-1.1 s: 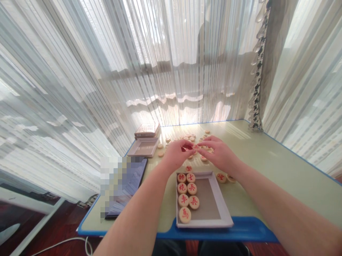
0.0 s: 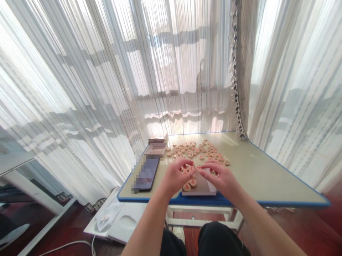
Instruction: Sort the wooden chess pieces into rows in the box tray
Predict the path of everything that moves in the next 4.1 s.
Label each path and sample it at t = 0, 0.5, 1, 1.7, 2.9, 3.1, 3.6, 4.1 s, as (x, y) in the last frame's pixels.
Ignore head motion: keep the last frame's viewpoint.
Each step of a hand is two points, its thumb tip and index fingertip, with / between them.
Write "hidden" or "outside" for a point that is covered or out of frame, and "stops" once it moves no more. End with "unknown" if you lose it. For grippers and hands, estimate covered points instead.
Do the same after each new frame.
round wooden chess piece with red character: (197, 169) (194, 181) (192, 183) (194, 182) stops
left hand: (193, 169)/(193, 165) (185, 171)/(185, 169) stops
right hand: (200, 171)/(199, 170) (194, 182)/(195, 180) (194, 182)/(195, 181) (196, 181)/(195, 179) (197, 178)/(194, 174) (196, 179)/(193, 175) (200, 179)/(196, 174) (206, 175)/(201, 174)

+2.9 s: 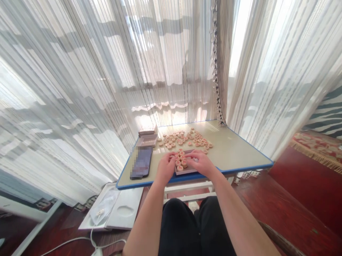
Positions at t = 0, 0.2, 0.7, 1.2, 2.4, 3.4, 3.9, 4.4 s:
left hand: (174, 157)/(175, 154) (174, 157)/(176, 154) (173, 157)/(175, 154) (174, 157)/(176, 155) (192, 136)/(191, 136) (191, 134)/(190, 138) (192, 138)/(192, 139) (194, 139)/(195, 140)
right hand: (187, 160)/(183, 158) (185, 162)/(183, 159) (189, 161)/(185, 158) (194, 157)/(189, 157) (198, 144)/(193, 141) (206, 140)/(207, 139) (207, 137)/(205, 137) (207, 138)/(205, 137)

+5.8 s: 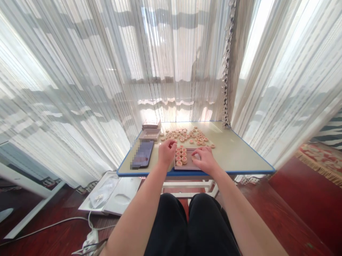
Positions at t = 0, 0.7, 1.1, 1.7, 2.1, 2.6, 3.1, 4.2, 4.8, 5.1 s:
round wooden chess piece with red character: (194, 156) (194, 156) (193, 159) (194, 161) (192, 161) (192, 163) (189, 165) (186, 165) stops
right hand: (194, 159)/(191, 156) (195, 158)/(192, 156) (199, 157)/(192, 159) (196, 159)/(190, 152) (195, 159)/(190, 158) (195, 158)/(193, 160) (193, 161)/(192, 164) (191, 162)/(190, 166) (191, 162)/(190, 166) (194, 158)/(190, 159)

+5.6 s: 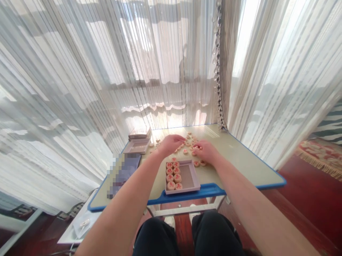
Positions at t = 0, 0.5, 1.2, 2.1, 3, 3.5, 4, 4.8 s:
round wooden chess piece with red character: hidden hidden hidden (192, 154) (193, 151) (185, 159) (181, 185) (180, 187)
left hand: (183, 142)/(185, 141) (177, 145)/(181, 144) (177, 145)/(180, 144) (178, 144)/(181, 144) (180, 144)/(183, 144) (169, 138)/(170, 136) (164, 165)/(166, 165) (159, 171)/(166, 160)
right hand: (194, 148)/(193, 147) (191, 155)/(190, 156) (192, 154)/(189, 150) (191, 155)/(193, 153) (192, 152)/(193, 151) (186, 163)/(187, 158) (181, 190)/(179, 184) (182, 191)/(177, 189)

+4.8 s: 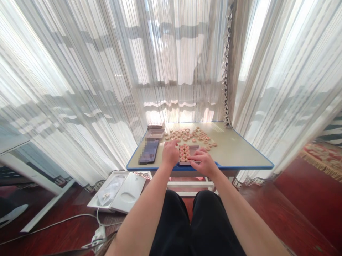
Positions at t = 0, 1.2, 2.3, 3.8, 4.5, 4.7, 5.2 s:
left hand: (174, 148)/(179, 141) (175, 148)/(180, 147) (175, 148)/(180, 148) (178, 146)/(181, 146) (177, 146)/(180, 147) (177, 146)/(180, 147) (173, 134)/(176, 134)
right hand: (191, 161)/(187, 160) (195, 158)/(190, 160) (194, 158)/(190, 160) (193, 154)/(191, 150) (196, 153)/(193, 152) (197, 152)/(194, 151) (205, 139)/(203, 138)

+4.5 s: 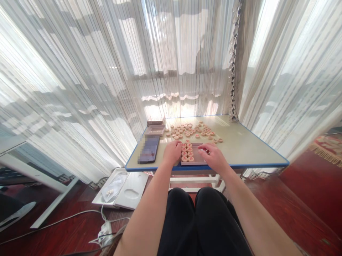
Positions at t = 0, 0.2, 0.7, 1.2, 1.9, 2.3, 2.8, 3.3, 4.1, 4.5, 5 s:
left hand: (179, 144)/(182, 144) (179, 144)/(182, 144) (174, 131)/(178, 130) (185, 125)/(185, 123) (189, 126)/(187, 127) (192, 127)/(192, 129) (191, 128)/(192, 131) (194, 130)/(194, 132) (191, 130)/(193, 130) (192, 128)/(194, 129) (189, 125)/(194, 125)
right hand: (201, 151)/(197, 149) (201, 150)/(198, 149) (210, 136)/(209, 134) (203, 123)/(201, 121) (199, 127)/(196, 128) (198, 129)/(195, 128) (198, 131)/(196, 132) (199, 130)/(198, 131) (202, 130)/(197, 131) (197, 128)/(195, 129) (195, 127)/(195, 126)

